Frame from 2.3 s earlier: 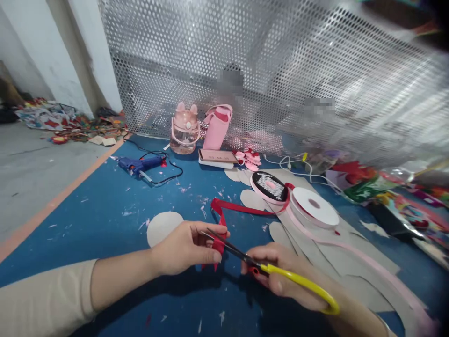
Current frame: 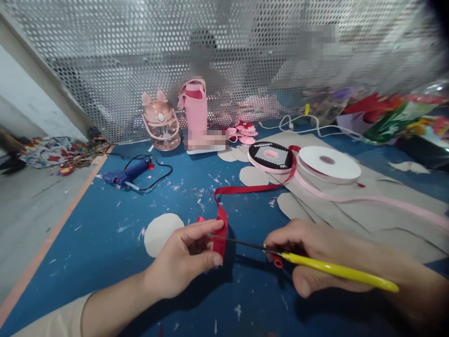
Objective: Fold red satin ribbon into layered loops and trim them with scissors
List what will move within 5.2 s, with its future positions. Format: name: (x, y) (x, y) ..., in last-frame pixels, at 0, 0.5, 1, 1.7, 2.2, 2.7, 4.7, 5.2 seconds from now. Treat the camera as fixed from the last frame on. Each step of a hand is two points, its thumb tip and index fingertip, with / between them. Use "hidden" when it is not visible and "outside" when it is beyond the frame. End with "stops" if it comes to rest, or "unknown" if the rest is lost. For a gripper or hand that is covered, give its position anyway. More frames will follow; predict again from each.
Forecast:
scissors with yellow and red handles: hidden (284, 256) (291, 242) (302, 219) (306, 249) (283, 258) (293, 233) (294, 231)
left hand: (225, 259)/(225, 225) (225, 261)/(226, 225) (221, 259)/(221, 222) (215, 242)/(221, 229) (217, 238)/(215, 212) (225, 254)/(225, 224) (215, 232)/(216, 224) (219, 245)/(224, 227)

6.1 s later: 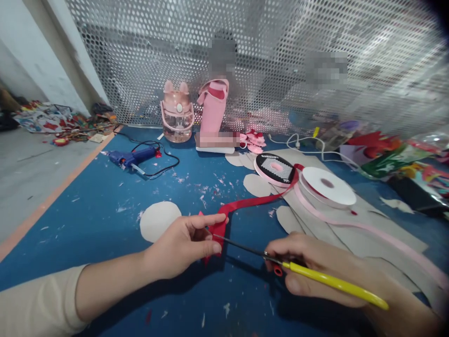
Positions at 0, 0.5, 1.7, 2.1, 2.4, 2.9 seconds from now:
scissors with yellow and red handles: (286, 266) (281, 264) (277, 266) (277, 265) (293, 265) (279, 267)
left hand: (224, 249)/(227, 219) (226, 254)/(230, 221) (228, 260)/(230, 221) (227, 262)/(231, 223) (226, 260)/(228, 222) (228, 267)/(233, 225)
right hand: (285, 288)/(274, 276) (276, 284)/(268, 273) (302, 318)/(272, 276) (297, 308)/(278, 279) (304, 305)/(281, 275) (340, 322)/(268, 277)

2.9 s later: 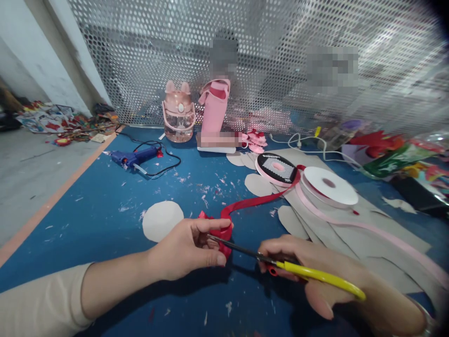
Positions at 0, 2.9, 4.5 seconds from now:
scissors with yellow and red handles: (281, 266) (302, 265) (280, 251)
red satin ribbon: (224, 234) (215, 232) (218, 227)
left hand: (230, 266)/(235, 225) (215, 238)/(223, 206) (226, 242)/(232, 215)
right hand: (342, 320)/(270, 276) (331, 289)/(300, 266) (288, 283)/(268, 265)

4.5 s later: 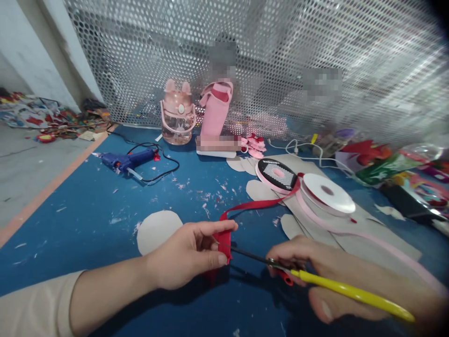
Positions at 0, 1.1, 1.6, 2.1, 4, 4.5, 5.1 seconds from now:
scissors with yellow and red handles: (296, 274) (315, 262) (320, 276) hidden (313, 273) (307, 276) (299, 281)
red satin ribbon: (223, 242) (226, 247) (223, 246) (226, 247) (226, 249) (233, 247) (234, 247)
left hand: (234, 262)/(237, 227) (228, 250)/(235, 229) (229, 249)/(231, 223) (239, 264)/(234, 223) (226, 240)/(228, 220) (235, 255)/(234, 221) (239, 268)/(237, 229)
right hand: (315, 322)/(279, 286) (334, 293)/(283, 268) (321, 300)/(300, 278) unknown

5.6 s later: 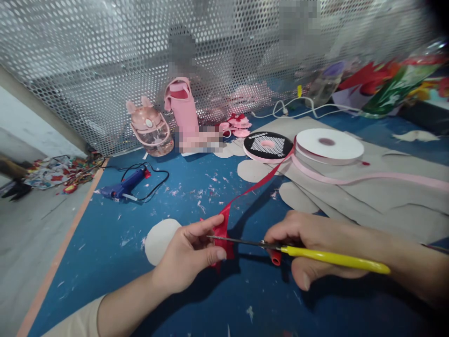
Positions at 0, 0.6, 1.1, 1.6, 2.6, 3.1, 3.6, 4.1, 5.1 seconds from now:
scissors with yellow and red handles: (286, 250) (282, 253) (290, 241) (350, 148) (240, 212) (238, 197) (297, 222) (290, 251) (277, 251)
left hand: (229, 255)/(225, 217) (232, 258)/(227, 221) (229, 260)/(227, 222) (212, 231)/(212, 224) (216, 252)/(222, 238) (221, 246)/(227, 231) (216, 236)/(217, 212) (227, 256)/(224, 214) (234, 264)/(229, 217)
right hand: (293, 296)/(286, 264) (322, 316)/(280, 265) (320, 289)/(278, 258) (327, 144)/(320, 147) (235, 221)/(234, 221) (234, 206)/(228, 199) (313, 267)/(281, 229) (304, 298)/(290, 264) (278, 288)/(296, 264)

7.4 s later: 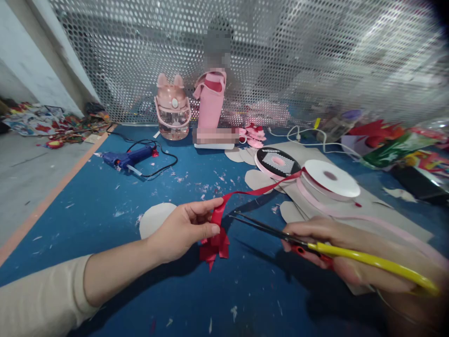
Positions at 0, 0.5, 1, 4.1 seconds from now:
left hand: (225, 229)/(226, 201) (226, 239)/(227, 221) (226, 238)/(229, 207) (223, 237)/(230, 222)

